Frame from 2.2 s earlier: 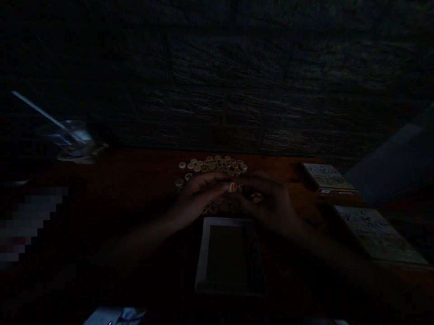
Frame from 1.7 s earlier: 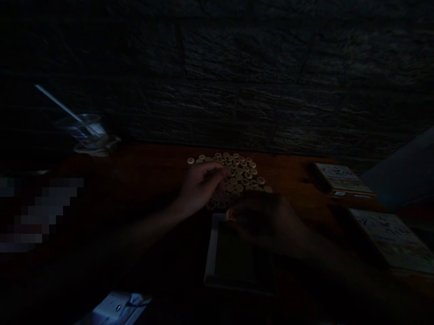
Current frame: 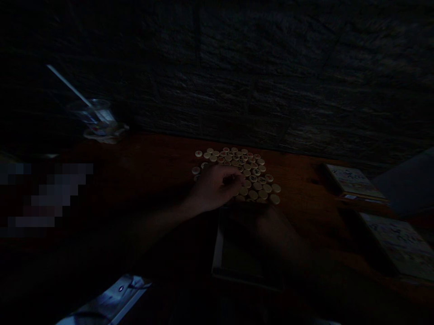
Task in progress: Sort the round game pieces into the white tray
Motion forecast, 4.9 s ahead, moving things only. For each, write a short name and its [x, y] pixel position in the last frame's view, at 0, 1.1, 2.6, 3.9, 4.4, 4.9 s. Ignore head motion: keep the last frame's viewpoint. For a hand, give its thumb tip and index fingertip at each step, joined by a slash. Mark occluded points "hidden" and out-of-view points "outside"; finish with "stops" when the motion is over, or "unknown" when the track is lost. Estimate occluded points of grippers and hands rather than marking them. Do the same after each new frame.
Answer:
left hand: [240, 179]/[244, 185] [205, 140]/[206, 141] [219, 176]/[224, 178] [225, 174]/[230, 174] [226, 178]/[235, 180] [233, 179]/[235, 179]
right hand: [236, 222]/[226, 221] [276, 172]/[270, 167] [253, 196]/[242, 195] [264, 186]/[253, 183] [259, 194]/[247, 190] [260, 183]/[251, 184]

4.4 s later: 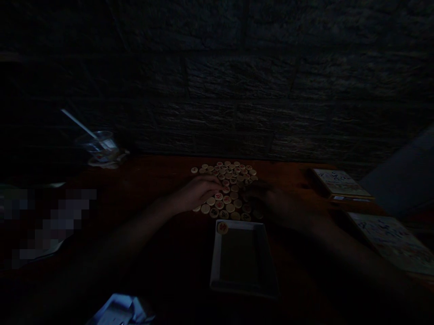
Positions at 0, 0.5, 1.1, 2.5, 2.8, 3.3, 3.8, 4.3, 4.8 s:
left hand: [220, 191]/[229, 192] [227, 191]/[229, 191] [224, 183]/[229, 184] [223, 186]/[226, 187] [229, 200]/[231, 200] [230, 200]/[233, 198] [234, 217]/[234, 209] [232, 214]/[234, 209] [231, 197]/[229, 200]
right hand: [252, 203]/[241, 201] [252, 192]/[244, 194] [262, 203]/[256, 203] [270, 198]/[260, 196] [270, 204]/[264, 205] [264, 196]/[262, 201] [275, 196]/[274, 200] [271, 191]/[283, 197] [271, 212]/[276, 216]

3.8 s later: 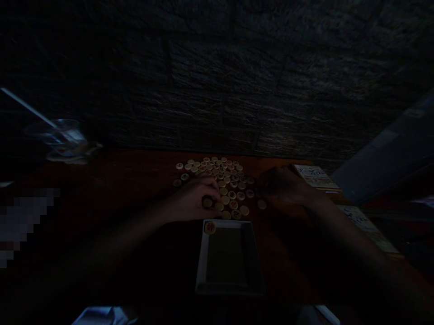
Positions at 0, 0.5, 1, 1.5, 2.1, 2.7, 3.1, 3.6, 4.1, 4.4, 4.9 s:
left hand: [221, 213]/[221, 206] [219, 210]/[221, 205] [218, 193]/[217, 196] [214, 188]/[214, 191] [209, 180]/[210, 183] [192, 165]/[195, 166] [179, 155]/[182, 155] [192, 169]/[196, 167] [187, 163]/[193, 159] [191, 166]/[196, 168] [197, 168]/[199, 172]
right hand: [260, 191]/[260, 195] [257, 187]/[268, 192] [257, 206]/[261, 210] [251, 211]/[246, 206] [247, 203]/[244, 204] [239, 199]/[222, 191] [238, 199]/[226, 196] [233, 195]/[227, 194] [243, 184]/[237, 184] [244, 184]/[237, 183] [244, 189]/[239, 190]

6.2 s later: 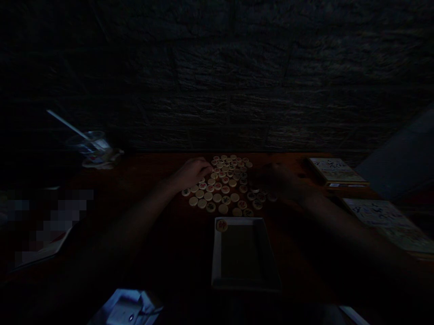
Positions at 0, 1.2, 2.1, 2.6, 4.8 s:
left hand: [212, 169]/[213, 172] [202, 162]/[206, 162] [223, 168]/[225, 168] [217, 161]/[220, 164] [227, 177]/[234, 176]

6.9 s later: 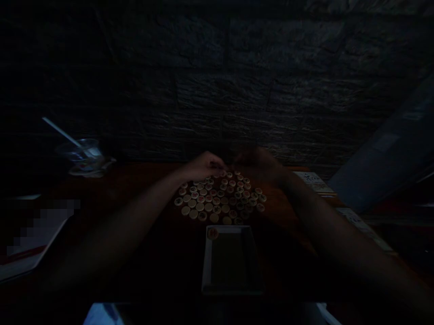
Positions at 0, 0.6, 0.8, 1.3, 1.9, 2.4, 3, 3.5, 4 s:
round wooden game piece with black character: [229, 169] [227, 192] [225, 193] [225, 194] stops
left hand: [224, 176]/[228, 174] [227, 195]/[226, 185] [226, 196]/[226, 188] [227, 200]/[226, 190] [225, 195]/[224, 193] [226, 196]/[223, 190] [227, 200]/[224, 189] [227, 199]/[224, 192] [224, 193]/[226, 193]
right hand: [233, 168]/[232, 167] [223, 200]/[221, 194] [224, 196]/[222, 192] [224, 197]/[224, 191] [225, 204]/[222, 191] [226, 204]/[222, 191] [225, 200]/[225, 191] [227, 194]/[225, 192] [225, 204]/[222, 191]

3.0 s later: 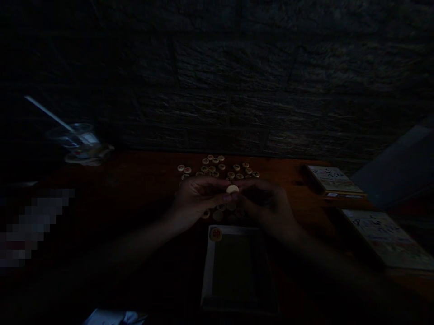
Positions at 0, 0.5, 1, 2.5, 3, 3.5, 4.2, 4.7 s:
round wooden game piece with black character: [233, 190] [231, 191] [232, 193] [215, 233] stops
left hand: [233, 198]/[231, 184] [235, 197]/[231, 187] [230, 190]/[233, 189] [222, 185]/[227, 198] [222, 186]/[227, 197] [193, 159]/[201, 168] [210, 157]/[214, 159] [218, 171]/[221, 171]
right hand: [232, 198]/[231, 187] [234, 191]/[232, 188] [231, 203]/[228, 187] [224, 237]/[216, 232] [221, 239]/[214, 231] [257, 177]/[254, 178] [262, 174]/[258, 170] [256, 175]/[251, 175]

